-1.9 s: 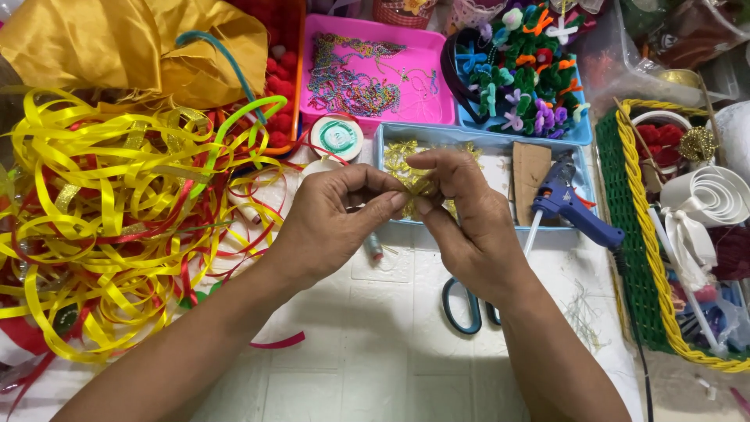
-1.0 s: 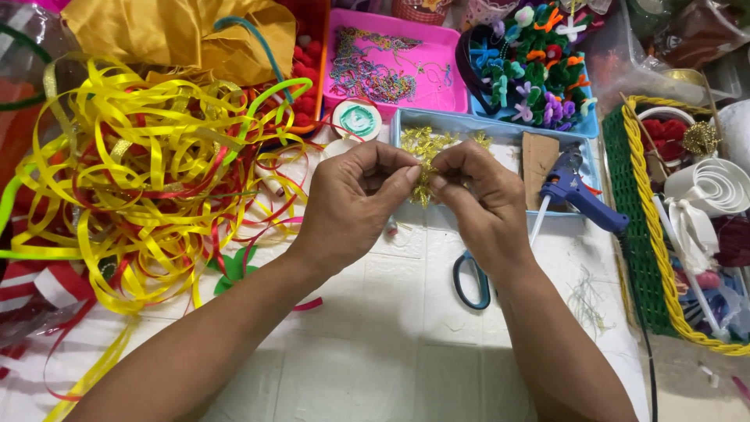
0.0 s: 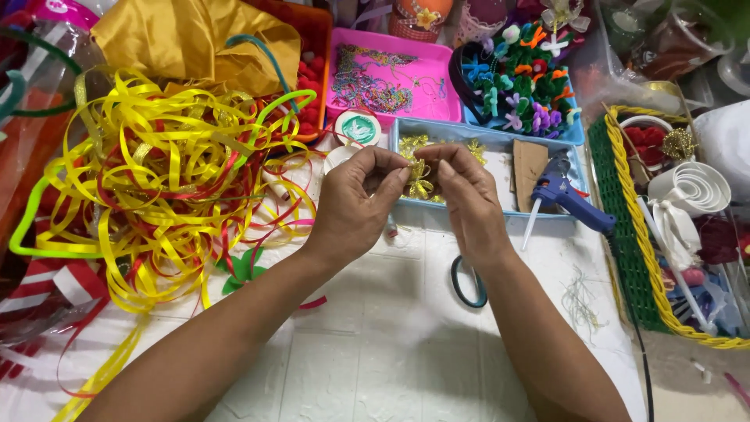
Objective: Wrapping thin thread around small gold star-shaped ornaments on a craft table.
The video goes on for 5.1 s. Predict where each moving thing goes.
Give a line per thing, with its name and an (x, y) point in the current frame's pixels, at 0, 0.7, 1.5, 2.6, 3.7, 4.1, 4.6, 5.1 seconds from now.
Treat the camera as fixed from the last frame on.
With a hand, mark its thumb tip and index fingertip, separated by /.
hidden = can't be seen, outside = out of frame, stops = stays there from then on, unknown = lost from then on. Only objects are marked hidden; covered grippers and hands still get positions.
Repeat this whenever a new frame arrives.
small gold ribbon ornament: (420, 177) (438, 149) (428, 153) (424, 156) (435, 163) (429, 164) stops
left hand: (403, 171)/(407, 167) (422, 139)/(424, 127) (420, 160)/(420, 131) (417, 164)/(416, 133) (429, 171)/(432, 142) (423, 166)/(425, 169) (427, 178)/(425, 185) (424, 175)/(419, 183)
right hand: (440, 165)/(418, 151) (453, 148)/(448, 144) (441, 159)/(438, 164) (454, 150)/(438, 163) (444, 169)/(451, 184) (448, 159)/(442, 175) (441, 166)/(446, 176) (441, 169)/(445, 182)

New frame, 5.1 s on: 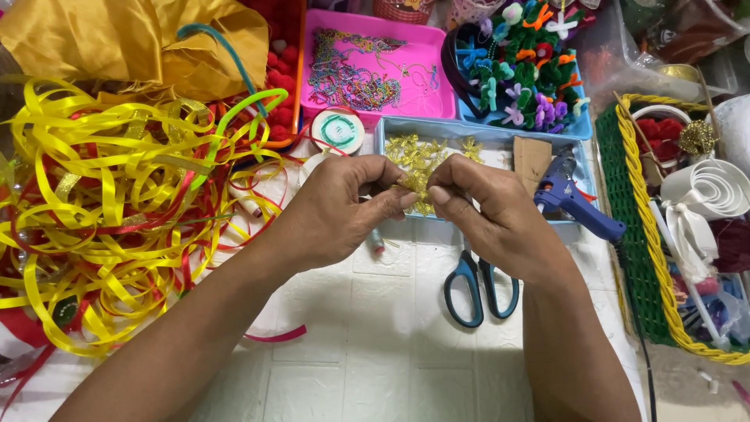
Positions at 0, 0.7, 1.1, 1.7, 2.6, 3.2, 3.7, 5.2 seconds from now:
small gold ribbon ornament: (417, 188) (405, 206) (412, 193) (419, 192) (428, 175) (416, 180) (416, 178) (405, 170)
left hand: (414, 196)/(409, 204) (395, 223)/(402, 226) (414, 205)/(411, 211) (419, 201)/(416, 193) (402, 165)/(408, 155) (409, 178)/(407, 181) (412, 184)/(410, 194) (408, 174)/(406, 175)
right hand: (433, 189)/(438, 204) (438, 204)/(426, 209) (433, 187)/(434, 199) (426, 188)/(427, 193) (444, 167)/(439, 164) (422, 184)/(423, 196) (428, 188)/(427, 191) (434, 185)/(433, 182)

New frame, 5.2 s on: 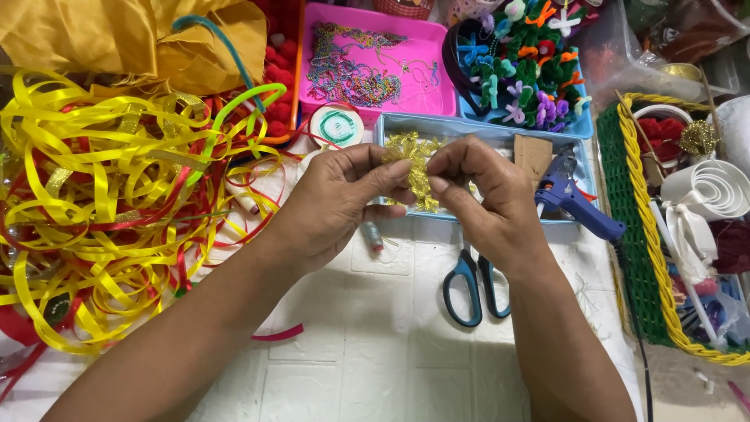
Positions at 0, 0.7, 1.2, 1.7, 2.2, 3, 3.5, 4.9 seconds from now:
small gold ribbon ornament: (404, 164) (422, 180) (420, 177) (421, 179) (423, 183) (427, 189) (430, 191) (431, 198)
left hand: (407, 169)/(405, 169) (411, 172)/(413, 180) (409, 171)/(416, 180) (410, 170)/(414, 177) (416, 174)/(411, 184) (420, 184)/(417, 184) (426, 189)/(421, 193) (423, 200)/(411, 210)

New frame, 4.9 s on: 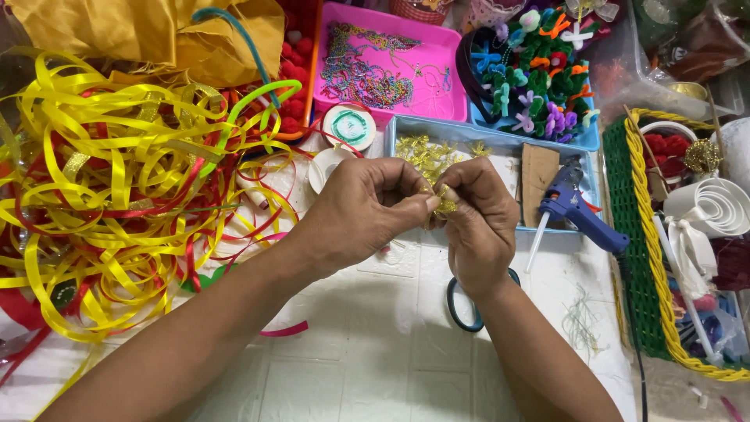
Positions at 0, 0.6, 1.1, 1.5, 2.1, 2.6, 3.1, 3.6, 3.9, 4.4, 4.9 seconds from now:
small gold ribbon ornament: (443, 200) (444, 187) (433, 170) (430, 178) (434, 175) (438, 173) (437, 176) (442, 174) stops
left hand: (435, 202)/(423, 211) (430, 186)/(434, 189) (415, 151)/(424, 156) (421, 170)/(424, 166) (419, 181)/(427, 174) (423, 171)/(425, 174) (420, 178)/(432, 169) (417, 182)/(407, 166) (418, 186)/(417, 175) (405, 175)/(434, 176) (414, 175)/(427, 176)
right hand: (447, 192)/(445, 193) (460, 169)/(446, 163) (453, 175)/(450, 179) (445, 182)/(430, 183) (447, 174)/(448, 186) (444, 175)/(445, 187) (446, 174)/(447, 182) (442, 175)/(441, 181) (442, 176)/(442, 185) (439, 178)/(441, 187) (439, 177)/(443, 195)

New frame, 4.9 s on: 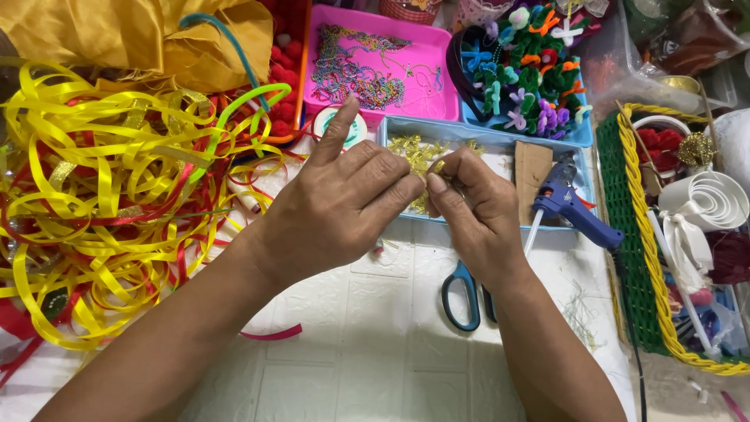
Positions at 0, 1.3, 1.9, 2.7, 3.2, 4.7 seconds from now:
small gold ribbon ornament: (436, 172) (427, 180) (394, 240) (406, 236) (412, 233) (409, 214)
left hand: (405, 176)/(418, 178) (408, 176)/(406, 175) (394, 153)/(396, 151) (391, 252)/(383, 249) (411, 223)/(410, 226) (401, 218)/(401, 209)
right hand: (431, 178)/(435, 196) (429, 182)/(433, 185) (437, 180)/(440, 184) (455, 173)/(459, 177) (475, 174)/(465, 177) (417, 216)/(416, 221)

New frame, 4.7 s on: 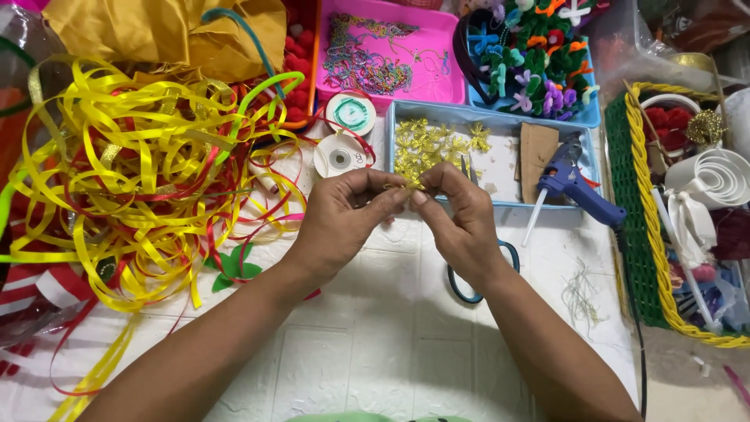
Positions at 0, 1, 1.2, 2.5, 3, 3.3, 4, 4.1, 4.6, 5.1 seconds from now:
small gold ribbon ornament: (411, 188) (442, 162) (442, 163) (433, 161) (434, 156) (426, 161) (425, 167) (426, 163) (430, 166) (432, 172)
left hand: (406, 193)/(406, 185) (432, 177)/(434, 168) (432, 173)/(436, 162) (421, 171)/(426, 150) (420, 189)/(425, 140) (429, 182)/(431, 145) (417, 189)/(426, 146) (414, 185)/(423, 143) (424, 183)/(436, 154) (425, 181)/(434, 173)
right hand: (421, 191)/(419, 196) (460, 158)/(446, 156) (457, 157)/(443, 161) (448, 167)/(437, 166) (455, 158)/(448, 162) (454, 161)/(435, 161) (463, 158)/(444, 167) (470, 159)/(450, 162) (445, 174)/(442, 177) (450, 176)/(443, 174)

